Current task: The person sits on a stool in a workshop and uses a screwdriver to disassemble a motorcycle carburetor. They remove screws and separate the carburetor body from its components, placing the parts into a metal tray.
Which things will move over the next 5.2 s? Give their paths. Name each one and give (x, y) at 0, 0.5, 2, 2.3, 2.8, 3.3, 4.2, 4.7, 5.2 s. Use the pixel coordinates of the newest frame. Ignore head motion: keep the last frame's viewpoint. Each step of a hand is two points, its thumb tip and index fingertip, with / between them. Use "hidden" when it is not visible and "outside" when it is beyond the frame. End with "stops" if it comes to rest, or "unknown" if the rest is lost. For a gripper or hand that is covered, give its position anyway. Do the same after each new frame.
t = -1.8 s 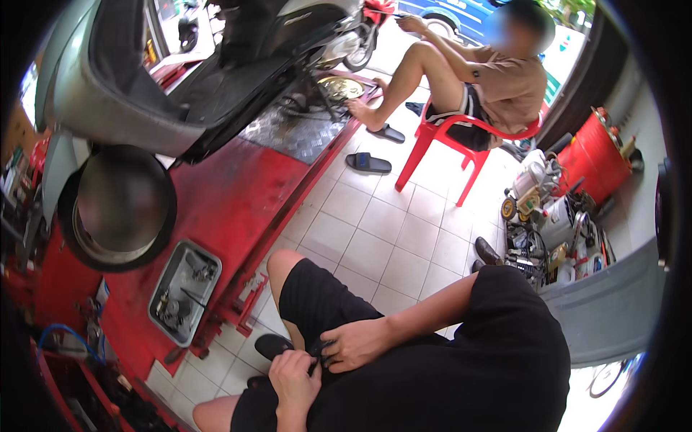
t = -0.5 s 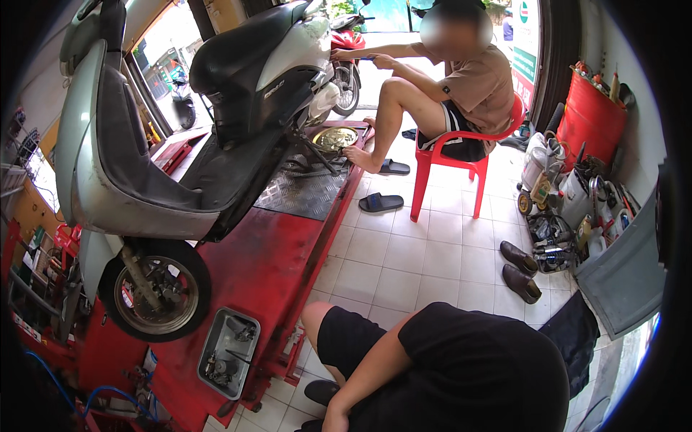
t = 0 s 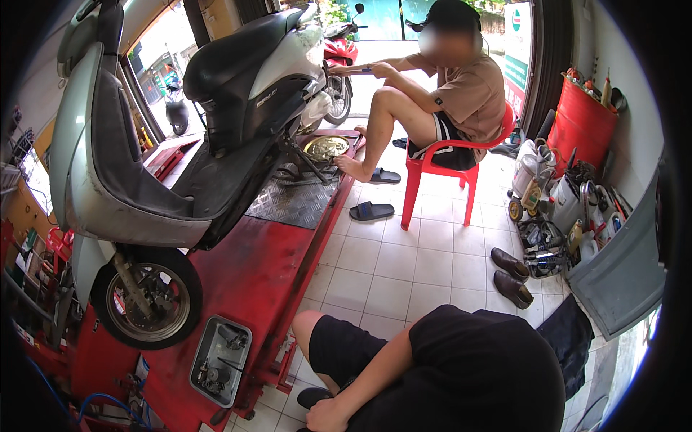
left hand: outside outside (278, 429)/(255, 423) (280, 399)/(264, 391) (273, 411)/(261, 401) (274, 399)/(264, 391) (303, 403)/(291, 391) (292, 398)/(279, 385) (297, 398)/(282, 385)
right hand: outside/(326, 430) (377, 360)/(382, 351) (423, 363)/(420, 362) (449, 360)/(440, 361) (392, 284)/(391, 277) (244, 346)/(239, 333) (282, 362)/(276, 355) (280, 355)/(276, 348) (289, 358)/(285, 349)

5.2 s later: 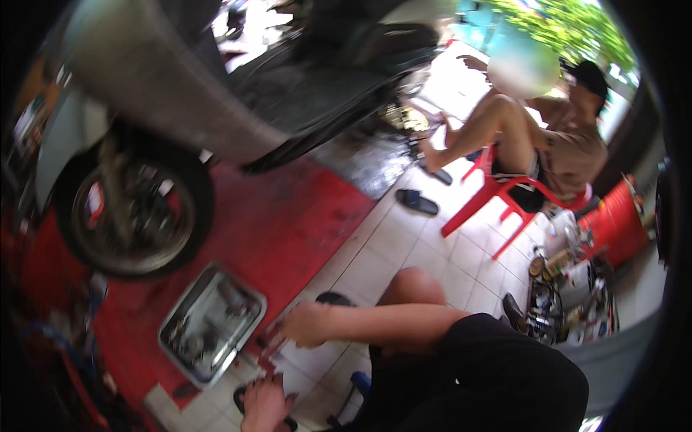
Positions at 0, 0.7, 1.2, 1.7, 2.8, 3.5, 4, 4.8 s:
left hand: (293, 394)/(279, 374) (304, 398)/(289, 384) (305, 400)/(292, 387) stops
right hand: (302, 347)/(299, 334) (315, 357)/(307, 342) (316, 362)/(308, 348) stops

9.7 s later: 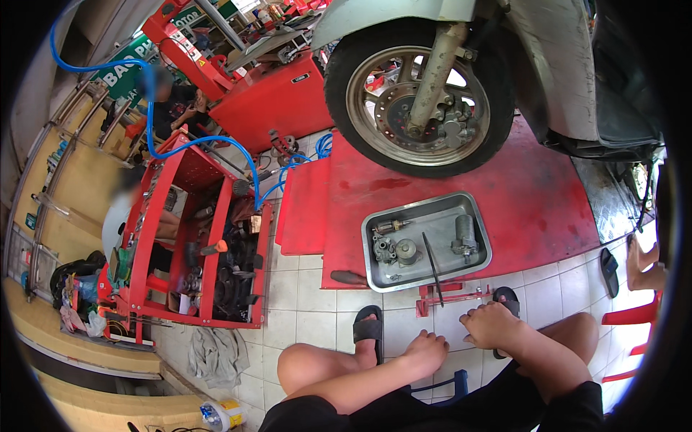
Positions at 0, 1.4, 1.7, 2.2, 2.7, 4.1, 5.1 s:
left hand: (433, 362)/(439, 347) (432, 326)/(429, 303) (428, 335)/(423, 312) (424, 337)/(423, 313) (417, 337)/(418, 310) (419, 339)/(422, 316) (418, 340)/(421, 317)
right hand: (468, 340)/(473, 324) (471, 336)/(476, 321) (470, 339)/(475, 321) (471, 333)/(470, 326) (456, 330)/(453, 320) (462, 325)/(461, 315) (463, 326)/(461, 315)

